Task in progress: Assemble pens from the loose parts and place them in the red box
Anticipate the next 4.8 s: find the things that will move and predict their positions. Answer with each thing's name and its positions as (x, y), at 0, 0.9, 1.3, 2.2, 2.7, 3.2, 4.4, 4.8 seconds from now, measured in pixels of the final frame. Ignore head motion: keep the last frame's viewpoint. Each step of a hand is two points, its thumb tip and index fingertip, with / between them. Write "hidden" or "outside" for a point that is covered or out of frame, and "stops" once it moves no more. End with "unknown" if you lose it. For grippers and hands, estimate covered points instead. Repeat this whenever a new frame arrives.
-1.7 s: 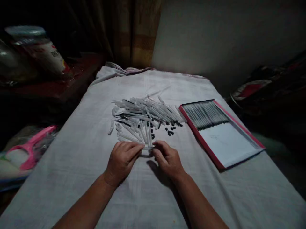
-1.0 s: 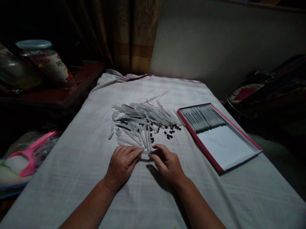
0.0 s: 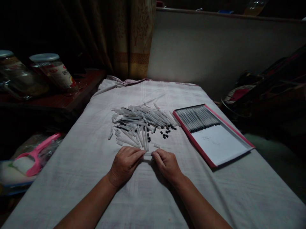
translucent pen: (147, 153) (165, 141) (171, 135) (149, 146) (147, 146) (192, 121) (184, 115) hidden
left hand: (143, 157)/(146, 152) (159, 145)/(161, 137) (158, 145)/(158, 143) (140, 140)/(137, 141) (140, 139)/(136, 142) (134, 136)/(134, 132) (140, 139)/(139, 136) (140, 139)/(140, 137)
right hand: (153, 152)/(154, 162) (176, 142)/(173, 144) (179, 141)/(177, 138) (163, 152)/(157, 150) (156, 150)/(151, 151) (193, 122)/(189, 121) (187, 112)/(183, 111) (170, 122)/(170, 124)

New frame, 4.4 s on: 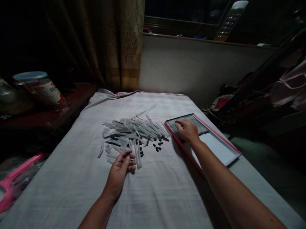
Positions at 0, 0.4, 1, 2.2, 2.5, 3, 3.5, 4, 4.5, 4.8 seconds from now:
translucent pen barrel: hidden (158, 132) (142, 159) (100, 149) (102, 150) (104, 151) (108, 152) (118, 155) (126, 162) (118, 157)
black ink refill: hidden hidden hidden hidden hidden hidden (122, 143) (137, 154) (133, 160) hidden
left hand: (131, 156)/(131, 152) (131, 157)/(132, 153) (135, 168)/(138, 161) (100, 156)/(103, 154) (103, 156)/(104, 154) (104, 156)/(105, 154) (107, 157)/(107, 153) (113, 160)/(116, 154) (121, 166)/(126, 160) (116, 164)/(120, 158)
right hand: (177, 124)/(174, 122) (162, 134)/(162, 136) (150, 160)/(149, 159) (121, 145)/(121, 144) (120, 144)/(120, 144) (123, 146)/(123, 143) (131, 140)/(131, 137) (148, 154)/(147, 155) (140, 157)/(139, 154) (147, 146)/(145, 150)

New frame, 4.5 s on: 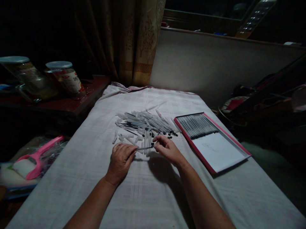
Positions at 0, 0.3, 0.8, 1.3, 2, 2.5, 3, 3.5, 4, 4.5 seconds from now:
translucent pen barrel: (139, 149) (132, 144) (138, 148) (142, 150) (144, 153) stops
small black end plug: hidden (152, 144) (153, 142) (152, 150) (151, 153) stops
left hand: (135, 152)/(138, 147) (130, 149)/(133, 145) (135, 150)/(138, 147) (138, 154)/(141, 149) (140, 156)/(143, 152) stops
right hand: (153, 146)/(152, 143) (159, 137)/(156, 140) (154, 145)/(153, 144) (154, 153)/(151, 151) (152, 153)/(150, 157) (153, 155)/(152, 157) (153, 156)/(151, 153) (153, 156)/(151, 154) (154, 156)/(150, 156) (153, 155)/(151, 159)

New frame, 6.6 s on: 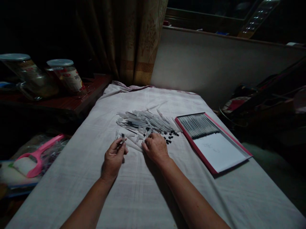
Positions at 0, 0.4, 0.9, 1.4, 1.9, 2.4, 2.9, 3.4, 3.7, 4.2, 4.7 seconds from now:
translucent pen barrel: (120, 141) (134, 144) (147, 154) (148, 157) (149, 155) (159, 143) (203, 118) (204, 122) hidden hidden hidden
translucent pen cap: (144, 141) (149, 145) (158, 150) (153, 156) hidden hidden hidden hidden hidden hidden hidden
left hand: (125, 143)/(125, 139) (135, 150)/(134, 143) (141, 159)/(147, 153) (143, 162)/(149, 157) (144, 161)/(149, 155) (143, 157)/(145, 152) (141, 154)/(144, 152) (141, 154)/(143, 153) (141, 153)/(143, 152) (141, 153)/(141, 159) (140, 154)/(142, 151)
right hand: (143, 143)/(146, 144) (151, 146)/(148, 144) (156, 151)/(155, 150) (154, 157)/(151, 156) (153, 155)/(152, 154) (160, 139)/(158, 140) (203, 119)/(202, 119) (202, 122)/(201, 122) (191, 117)/(189, 117) (164, 132)/(165, 131) (167, 135)/(165, 136)

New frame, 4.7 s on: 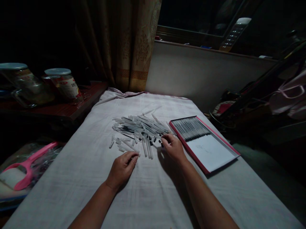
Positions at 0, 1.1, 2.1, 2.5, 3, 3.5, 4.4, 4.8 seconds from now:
translucent pen barrel: (156, 135) (139, 149) (135, 146) (136, 147) (135, 148) (137, 148) stops
black ink refill: hidden (153, 131) (164, 131) (157, 136) (155, 137) (147, 151) (160, 136) (160, 136)
left hand: (136, 157)/(138, 155) (135, 155)/(138, 149) (128, 151)/(131, 146) (129, 151)/(133, 147) (129, 152)/(133, 147) (130, 153)/(134, 148) stops
right hand: (162, 138)/(160, 139) (159, 134)/(158, 134) (177, 128)/(177, 130) (172, 126)/(171, 129) (171, 127)/(171, 130) (154, 136)/(152, 138) (173, 127)/(171, 125) (174, 126)/(173, 125)

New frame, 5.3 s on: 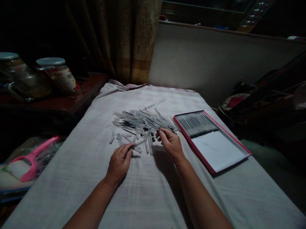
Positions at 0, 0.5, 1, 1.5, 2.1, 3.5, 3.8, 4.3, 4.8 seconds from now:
translucent pen barrel: (138, 144) (138, 144) (142, 150) (144, 151) (146, 154) (145, 152) (145, 152) (146, 153) (139, 148)
small black end plug: hidden (153, 139) (157, 149) (154, 150) (155, 154) (154, 151) (154, 152) (155, 153) hidden
left hand: (132, 150)/(135, 145) (132, 150)/(136, 145) (135, 154)/(140, 148) (136, 154)/(141, 149) (137, 156)/(142, 151) (137, 155)/(142, 151) (137, 155)/(142, 151) (138, 156)/(143, 151) (131, 148)/(130, 145)
right hand: (158, 133)/(154, 132) (155, 142)/(153, 140) (157, 150)/(154, 147) (156, 152)/(152, 149) (156, 151)/(154, 158) (156, 154)/(154, 152) (157, 154)/(153, 153) (157, 154)/(154, 157) (156, 154)/(153, 158)

